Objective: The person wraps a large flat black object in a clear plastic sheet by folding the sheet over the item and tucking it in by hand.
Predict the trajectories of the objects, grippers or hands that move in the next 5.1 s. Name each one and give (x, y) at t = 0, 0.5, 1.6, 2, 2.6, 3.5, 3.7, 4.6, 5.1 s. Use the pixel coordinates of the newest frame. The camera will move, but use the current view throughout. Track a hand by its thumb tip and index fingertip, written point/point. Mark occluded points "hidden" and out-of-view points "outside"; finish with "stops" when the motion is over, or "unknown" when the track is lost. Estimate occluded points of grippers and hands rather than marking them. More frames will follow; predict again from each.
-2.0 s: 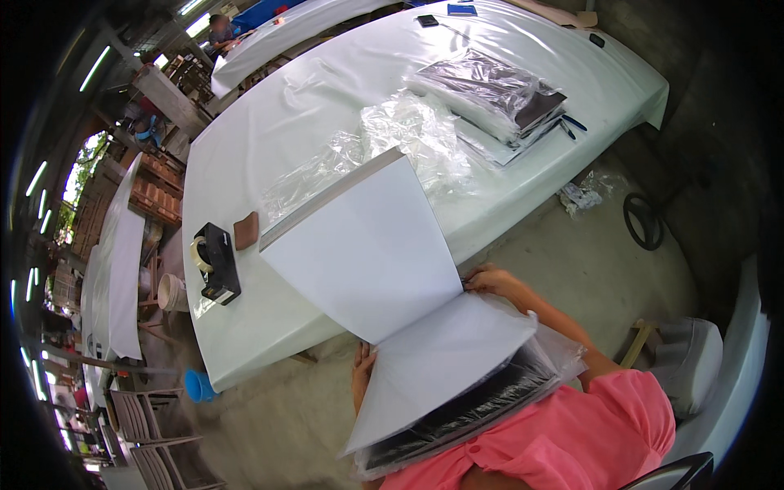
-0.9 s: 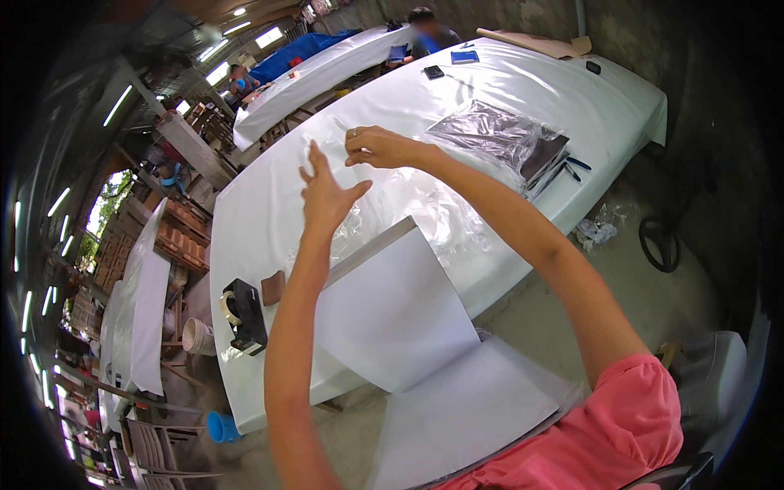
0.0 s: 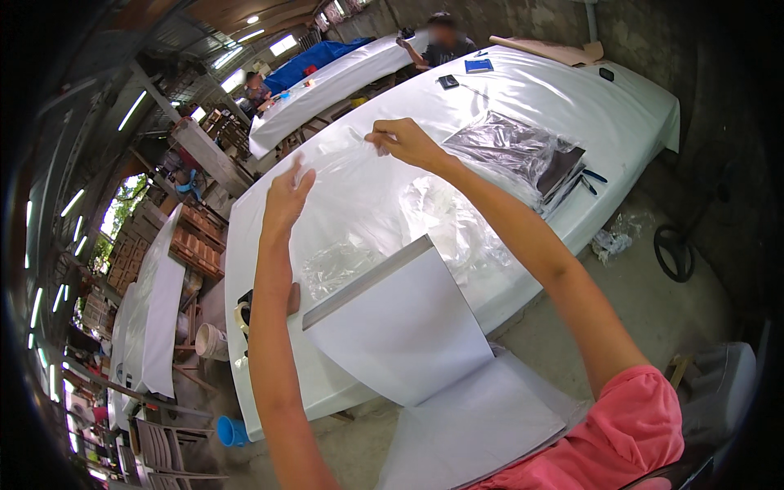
open stack of large black and white sheets: (441, 371) (441, 371) (441, 371) (441, 371) (441, 371) (441, 371) (441, 371) (430, 386) (444, 375)
clear plastic sleeve: (349, 196) (362, 220) (438, 378) (405, 387) (366, 408) (398, 411) (413, 376) (399, 374) (422, 369)
left hand: (317, 167)/(313, 165) (356, 180)/(349, 148) (388, 389)/(381, 374) (298, 438)/(315, 422) (336, 459)/(345, 421) (336, 409)/(338, 398) (328, 394)/(330, 405) (317, 382)/(326, 377) (375, 404)/(374, 387)
right hand: (372, 141)/(379, 144) (377, 171)/(360, 158) (426, 351)/(427, 333) (445, 278)/(435, 289) (464, 412)/(470, 413) (496, 351)/(482, 356) (489, 301)/(480, 296) (481, 333)/(483, 327) (502, 312)/(477, 300)

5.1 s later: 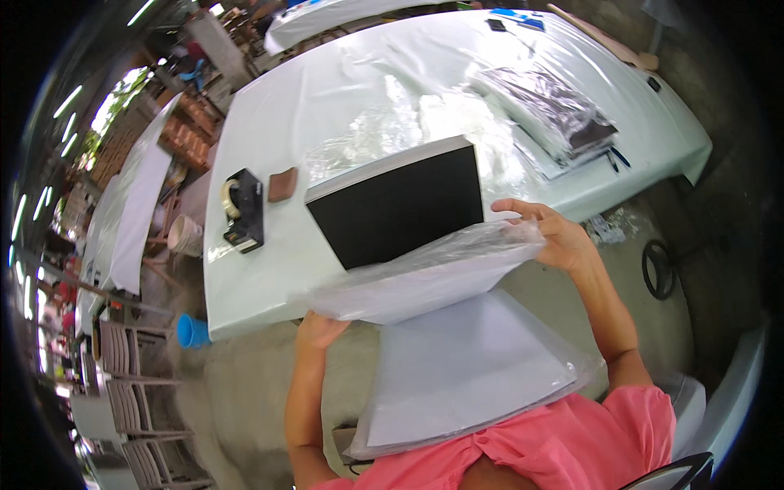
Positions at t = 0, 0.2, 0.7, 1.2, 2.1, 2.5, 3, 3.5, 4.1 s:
clear plastic sleeve: (423, 277) (423, 299) (460, 374) (460, 378) (481, 364) stops
clear plastic sleeve: hidden hidden (456, 129) (456, 129) (445, 131) (445, 100) (448, 73) (441, 117) (456, 216)
left hand: (353, 314)/(355, 294) (354, 332)/(356, 319) (373, 332)/(385, 324) (357, 341)/(365, 333) (439, 109)/(421, 64) (406, 92)/(397, 91) (406, 60)/(395, 69) (359, 94)/(377, 53) (445, 241)/(462, 216)
right hand: (523, 234)/(496, 216) (515, 263)/(496, 246) (486, 294)/(484, 287) (487, 285)/(490, 276) (449, 88)/(448, 81) (471, 16)/(472, 10) (440, 44)/(450, 8) (505, 85)/(506, 112) (503, 269)/(501, 249)

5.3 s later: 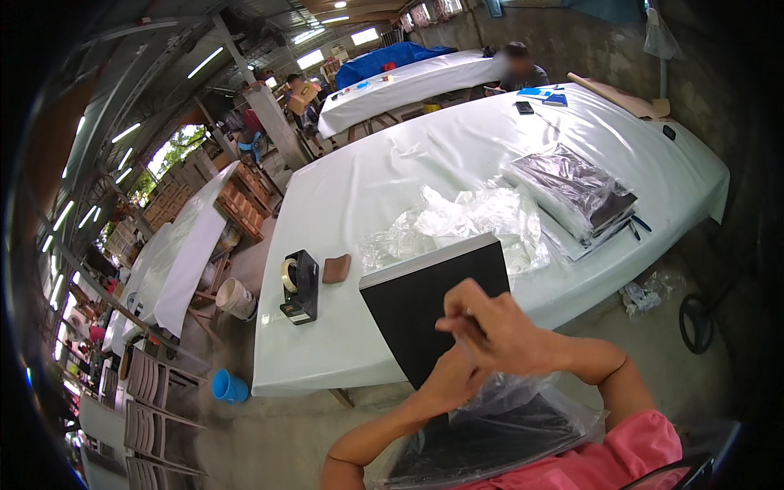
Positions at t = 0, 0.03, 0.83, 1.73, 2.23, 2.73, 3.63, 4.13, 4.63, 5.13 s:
clear plastic sleeve: (492, 380) (492, 379) (414, 407) (406, 385) (430, 356) (437, 350) (481, 306) (449, 306) (433, 335) (444, 341)
left hand: (501, 373)/(482, 323) (494, 371)/(481, 337) (413, 390)/(428, 371) (348, 381)/(351, 357) (366, 373)/(366, 349) (369, 356)/(365, 332) (380, 354)/(381, 328) (360, 337)/(352, 302) (371, 350)/(380, 314) (386, 373)/(396, 357)
right hand: (453, 326)/(460, 312) (454, 318)/(463, 304) (520, 359)/(480, 364) (508, 300)/(482, 304) (514, 362)/(484, 369) (516, 343)/(503, 346) (561, 270)/(526, 279) (524, 289)/(499, 246) (526, 316)/(522, 309) (533, 299)/(515, 287)

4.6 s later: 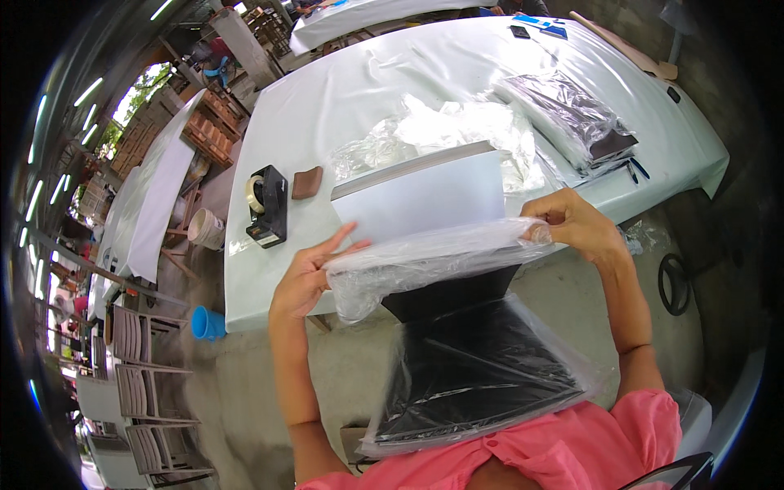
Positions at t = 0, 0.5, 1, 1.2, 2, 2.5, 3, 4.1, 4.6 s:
clear plastic sleeve: (431, 260) (437, 265) (450, 285) (451, 316) (472, 366) stops
clear plastic sleeve: hidden hidden (480, 132) (480, 132) (496, 137) (455, 128) (448, 122) (391, 75) (366, 84)
left hand: (344, 273)/(353, 230) (362, 298)/(372, 279) (383, 318)/(384, 299) (394, 330)/(397, 313) (343, 333)/(337, 321) (284, 273)/(275, 251) (390, 144)/(389, 107) (303, 26)/(321, 28) (231, 87)/(249, 78)
right hand: (528, 239)/(522, 231) (530, 222)/(509, 205) (535, 267)/(519, 245) (521, 306)/(513, 294) (530, 199)/(526, 194) (482, 132)/(476, 116) (474, 94)/(465, 79) (484, 62)/(480, 54) (493, 41)/(490, 38)

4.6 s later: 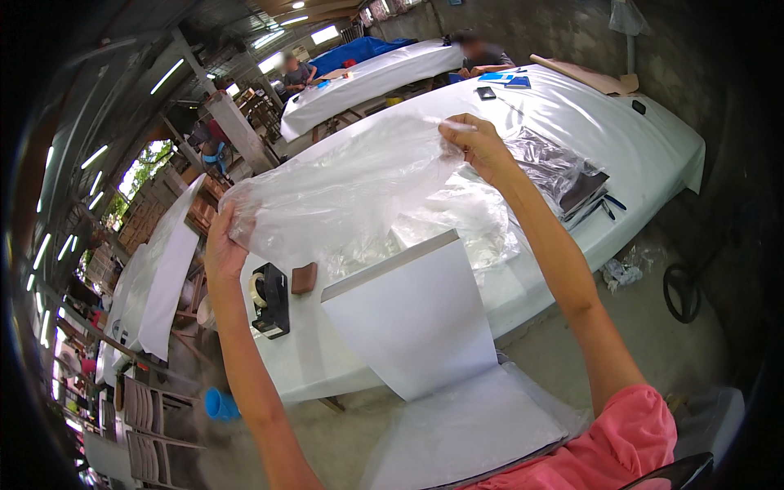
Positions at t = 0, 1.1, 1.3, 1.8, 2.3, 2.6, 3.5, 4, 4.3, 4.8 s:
clear plastic sleeve: (343, 190) (288, 356) (309, 340) (346, 405) (379, 410) (387, 434) (377, 377) (377, 372) (377, 381) (379, 370)
left hand: (228, 201)/(242, 191) (375, 283)/(353, 241) (307, 262)/(291, 228) (435, 319)/(403, 296) (378, 352)/(400, 357) (321, 378)/(349, 343) (393, 430)/(427, 408) (359, 407)/(367, 384) (343, 406)/(348, 385) (305, 414)/(306, 403)
right hand: (444, 132)/(443, 128) (389, 268)/(391, 224) (389, 307)/(396, 270) (407, 289)/(416, 246) (464, 295)/(459, 293) (478, 362)/(475, 361) (474, 296)/(468, 307) (469, 344)/(451, 344) (466, 353)/(449, 345) (490, 312)/(461, 312)

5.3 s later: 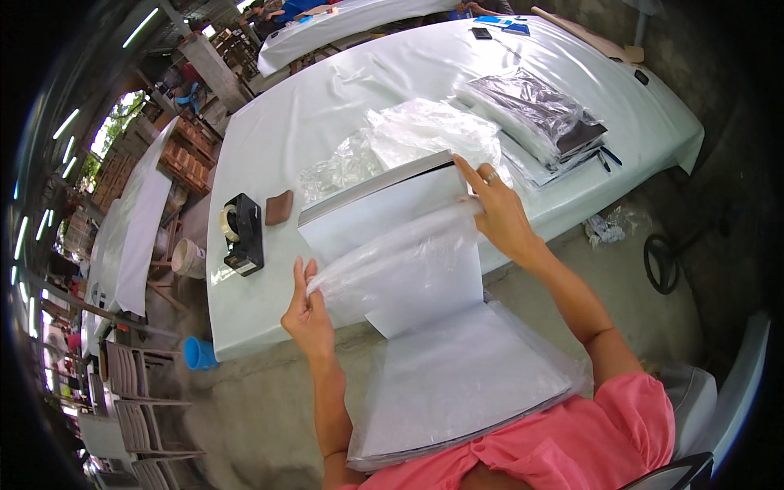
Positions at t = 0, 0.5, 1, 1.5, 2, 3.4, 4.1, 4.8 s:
clear plastic sleeve: (394, 260) (388, 302) (387, 304) (414, 288) (415, 291) (465, 365) stops
clear plastic sleeve: (429, 132) (429, 132) (429, 132) (429, 132) (429, 132) (435, 138) (419, 135) (387, 134)
left hand: (314, 290)/(300, 258) (296, 298)/(312, 273) (296, 298)/(335, 277) (356, 336)/(356, 317) (367, 338)/(368, 327) (303, 202)/(298, 168) (405, 97)/(385, 85) (347, 59)/(369, 51)
right hand: (486, 211)/(458, 162) (500, 247)/(505, 246) (483, 236)/(472, 221) (502, 278)/(487, 265) (500, 301)/(489, 283) (451, 112)/(452, 93) (429, 100)/(439, 83) (435, 155)/(422, 149)

